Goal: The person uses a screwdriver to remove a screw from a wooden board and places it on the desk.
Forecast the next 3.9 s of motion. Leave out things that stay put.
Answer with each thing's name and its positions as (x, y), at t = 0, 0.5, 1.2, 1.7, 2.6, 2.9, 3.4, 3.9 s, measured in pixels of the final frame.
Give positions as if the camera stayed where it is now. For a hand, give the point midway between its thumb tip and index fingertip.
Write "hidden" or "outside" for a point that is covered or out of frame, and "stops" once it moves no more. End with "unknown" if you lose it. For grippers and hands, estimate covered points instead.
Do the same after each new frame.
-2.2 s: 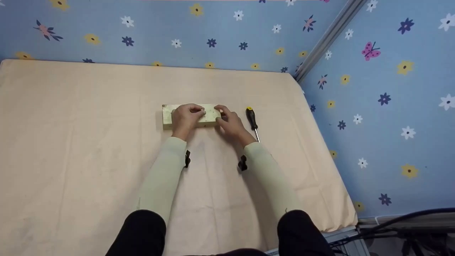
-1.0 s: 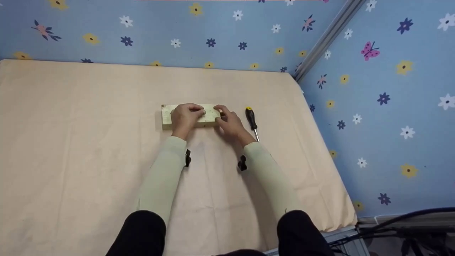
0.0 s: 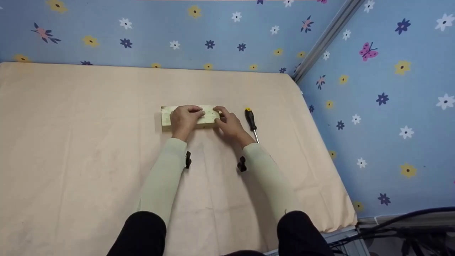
small metal screw: (202, 111) (202, 111) (201, 107) (199, 107) (164, 105) (153, 109) (138, 118) hidden
left hand: (198, 108) (198, 105) (197, 103) (197, 106) (162, 101) (151, 106) (138, 116) (137, 123)

